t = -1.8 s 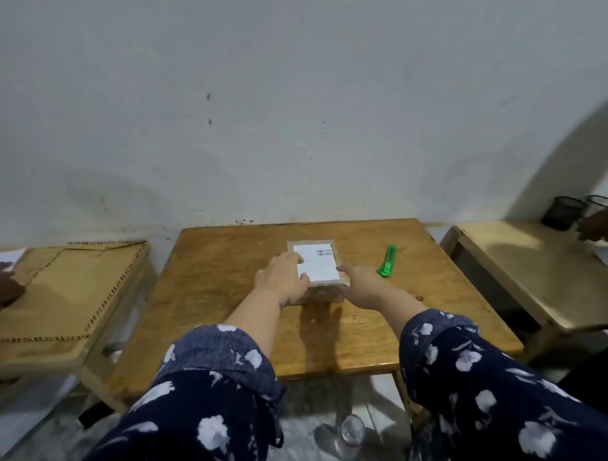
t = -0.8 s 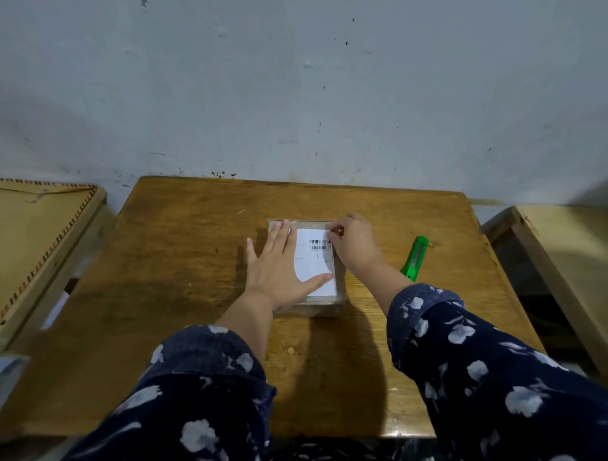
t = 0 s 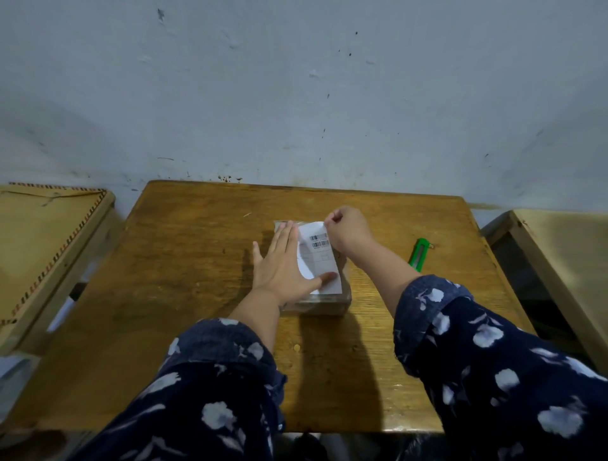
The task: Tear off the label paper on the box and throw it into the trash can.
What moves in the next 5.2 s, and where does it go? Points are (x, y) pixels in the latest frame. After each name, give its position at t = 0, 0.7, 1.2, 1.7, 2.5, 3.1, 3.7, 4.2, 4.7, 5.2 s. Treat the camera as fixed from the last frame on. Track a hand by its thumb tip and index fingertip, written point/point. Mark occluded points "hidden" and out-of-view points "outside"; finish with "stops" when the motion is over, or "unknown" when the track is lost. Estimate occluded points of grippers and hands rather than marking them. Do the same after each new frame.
white paper label: (318, 257) (313, 266) (318, 265) (328, 255) (330, 260) (292, 403) outside outside outside outside
left hand: (336, 273)/(294, 220) (323, 303)/(287, 237) (326, 306)/(291, 236) (325, 304)/(288, 238) (304, 237)/(310, 232) (265, 349)/(275, 355) (415, 432)/(414, 424) (490, 437)/(498, 443) outside outside
right hand: (331, 218)/(324, 220) (316, 232)/(319, 231) (333, 228)/(333, 238) (360, 226)/(360, 233) (350, 224)/(354, 216) (305, 373)/(314, 378) (417, 445)/(421, 445) outside outside outside

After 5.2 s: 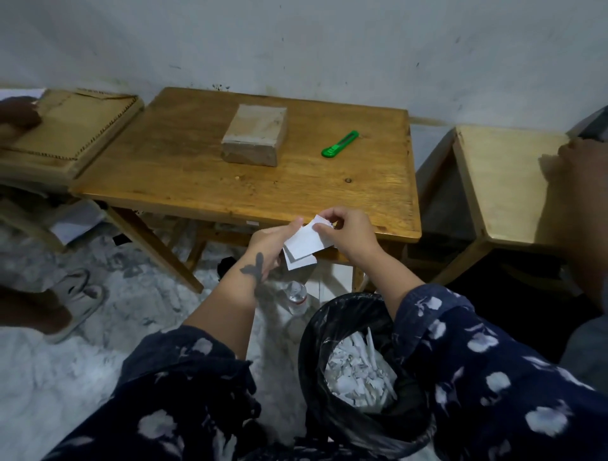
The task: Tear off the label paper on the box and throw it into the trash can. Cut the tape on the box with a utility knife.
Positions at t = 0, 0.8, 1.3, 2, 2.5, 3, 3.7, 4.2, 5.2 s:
white paper label: (306, 241) (268, 259) (295, 298) (370, 317) hidden hidden hidden hidden hidden
small cardboard box: (256, 135) (256, 135) (256, 135) (256, 135) (256, 135) (256, 135) (256, 135) (256, 135) (231, 129)
green utility knife: (340, 144) (340, 144) (340, 144) (340, 144) (340, 144) (340, 144) (340, 144) (339, 142) (291, 104)
left hand: (304, 222)/(301, 232) (267, 238)/(265, 240) (301, 273)/(302, 282) (337, 280)/(340, 286) (377, 333)/(370, 319) (351, 293)/(353, 291) (259, 153)/(269, 155) (265, 122)/(261, 113) (241, 119)/(242, 107)
right hand: (315, 224)/(315, 220) (269, 250)/(270, 265) (297, 285)/(305, 296) (383, 311)/(379, 312) (416, 344)/(404, 341) (391, 291)/(381, 294) (310, 166)/(307, 170) (333, 139)/(341, 142) (281, 101)/(291, 96)

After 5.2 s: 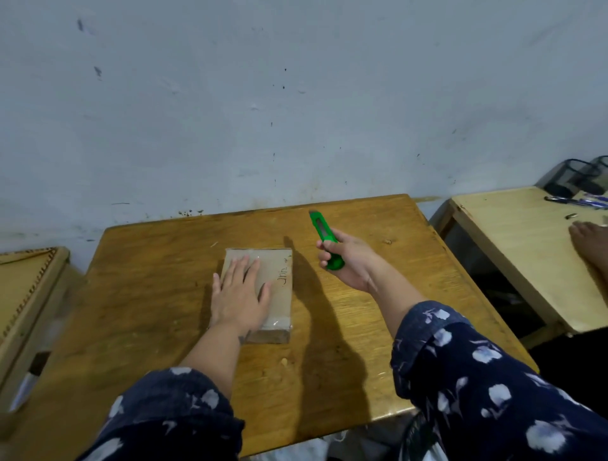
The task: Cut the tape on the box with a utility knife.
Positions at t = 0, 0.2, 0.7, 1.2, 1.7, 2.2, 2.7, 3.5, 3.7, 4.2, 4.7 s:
small cardboard box: (257, 293) (244, 305) (229, 314) (230, 313) (229, 314) (233, 313) (234, 313) (258, 280) stops
green utility knife: (326, 239) (316, 241) (280, 275) (242, 269) (240, 267) (269, 275) (299, 283) (320, 291) (297, 284) (243, 309) (241, 310)
left hand: (268, 276)/(257, 253) (252, 289)/(247, 262) (250, 309)/(223, 272) (246, 310)/(222, 270) (247, 309)/(221, 270) (250, 309)/(222, 271) (251, 310)/(222, 272) (269, 264)/(241, 249) (252, 302)/(235, 262) (236, 319)/(232, 266) (234, 318)/(231, 266)
right hand: (323, 246)/(322, 229) (314, 243)/(315, 231) (271, 271)/(273, 253) (241, 267)/(231, 257) (247, 266)/(231, 257) (273, 274)/(261, 265) (302, 281)/(290, 270) (315, 285)/(312, 274) (307, 285)/(296, 273) (264, 302)/(241, 284) (261, 304)/(239, 283)

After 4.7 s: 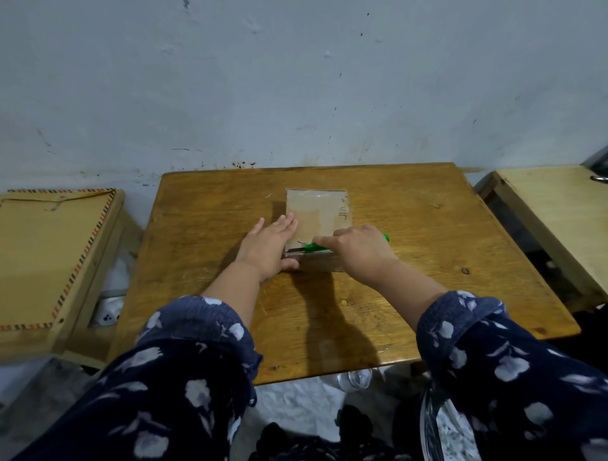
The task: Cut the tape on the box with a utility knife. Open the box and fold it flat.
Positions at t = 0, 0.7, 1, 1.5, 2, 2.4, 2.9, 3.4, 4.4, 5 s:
small cardboard box: (318, 227) (321, 227) (323, 228) (326, 227) (325, 225) (324, 225) (320, 227) (305, 232) (299, 230) (311, 233)
green utility knife: (321, 247) (360, 247) (395, 248) (433, 227) (409, 216) (400, 214) stops
left hand: (298, 261)/(297, 212) (299, 261)/(297, 212) (299, 261)/(297, 212) (344, 229)/(319, 201) (349, 228)/(317, 200) (348, 227)/(318, 201) (338, 225)/(315, 201) (320, 230)/(296, 202) (325, 239)/(290, 200) (299, 240)/(265, 202)
right hand: (333, 246)/(310, 226) (384, 241)/(347, 228) (412, 241)/(382, 233) (421, 232)/(422, 200) (401, 213)/(408, 207) (380, 210)/(383, 204) (359, 229)/(355, 216) (330, 245)/(351, 246) (340, 201)/(332, 183) (374, 241)/(375, 230)

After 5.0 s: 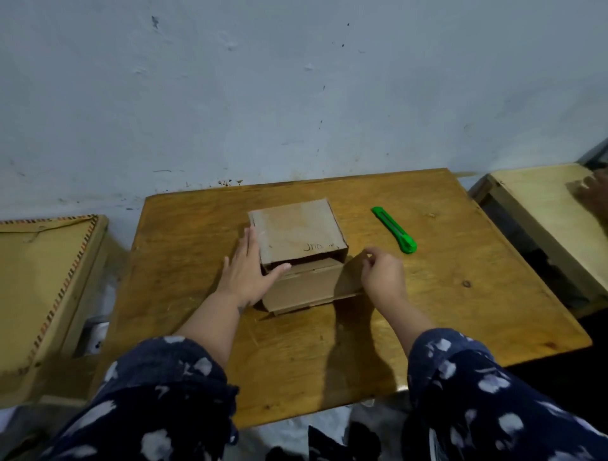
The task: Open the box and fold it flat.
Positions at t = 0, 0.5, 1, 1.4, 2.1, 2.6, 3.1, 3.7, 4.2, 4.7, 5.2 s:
small cardboard box: (301, 253) (307, 267) (300, 259) (298, 257) (298, 257) (304, 258) (307, 258) (305, 243) (303, 241) (308, 262) (303, 277)
left hand: (289, 263)/(251, 224) (276, 284)/(258, 235) (305, 262)/(283, 210) (293, 261)/(319, 231) (289, 262)/(319, 229) (311, 244)/(317, 220) (275, 249)/(222, 212) (264, 251)/(253, 223) (267, 250)/(254, 226) (272, 276)/(232, 250) (208, 293)/(203, 266)
right hand: (369, 258)/(369, 245) (351, 251)/(346, 237) (338, 257)/(331, 238) (346, 260)/(343, 235) (346, 252)/(343, 240) (330, 255)/(331, 218) (340, 207)/(334, 199) (332, 193)/(331, 165) (325, 188)/(331, 160) (293, 292)/(297, 264) (292, 304)/(297, 275)

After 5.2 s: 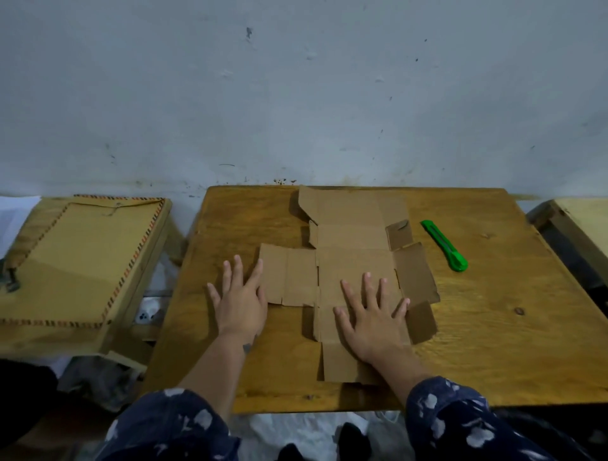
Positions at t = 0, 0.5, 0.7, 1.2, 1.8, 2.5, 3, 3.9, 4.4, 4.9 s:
small cardboard box: (351, 279) (354, 272) (357, 273) (354, 276) (357, 261) (361, 263) (360, 268) (356, 294) (357, 292) (351, 284)
left hand: (262, 281)/(259, 256) (325, 246)/(314, 223) (353, 262)/(318, 227) (348, 275)/(305, 238) (349, 265)/(307, 234) (356, 194)/(358, 173) (356, 210)/(360, 196) (349, 305)/(346, 275) (361, 292)/(345, 274) (352, 304)/(341, 271)
right hand: (338, 304)/(344, 277) (359, 255)/(366, 234) (380, 228)/(390, 213) (401, 210)/(407, 207) (418, 200)/(427, 181) (428, 234)/(439, 214) (405, 207)/(399, 204) (431, 339)/(413, 321) (416, 309)/(432, 276) (414, 270)/(424, 246)

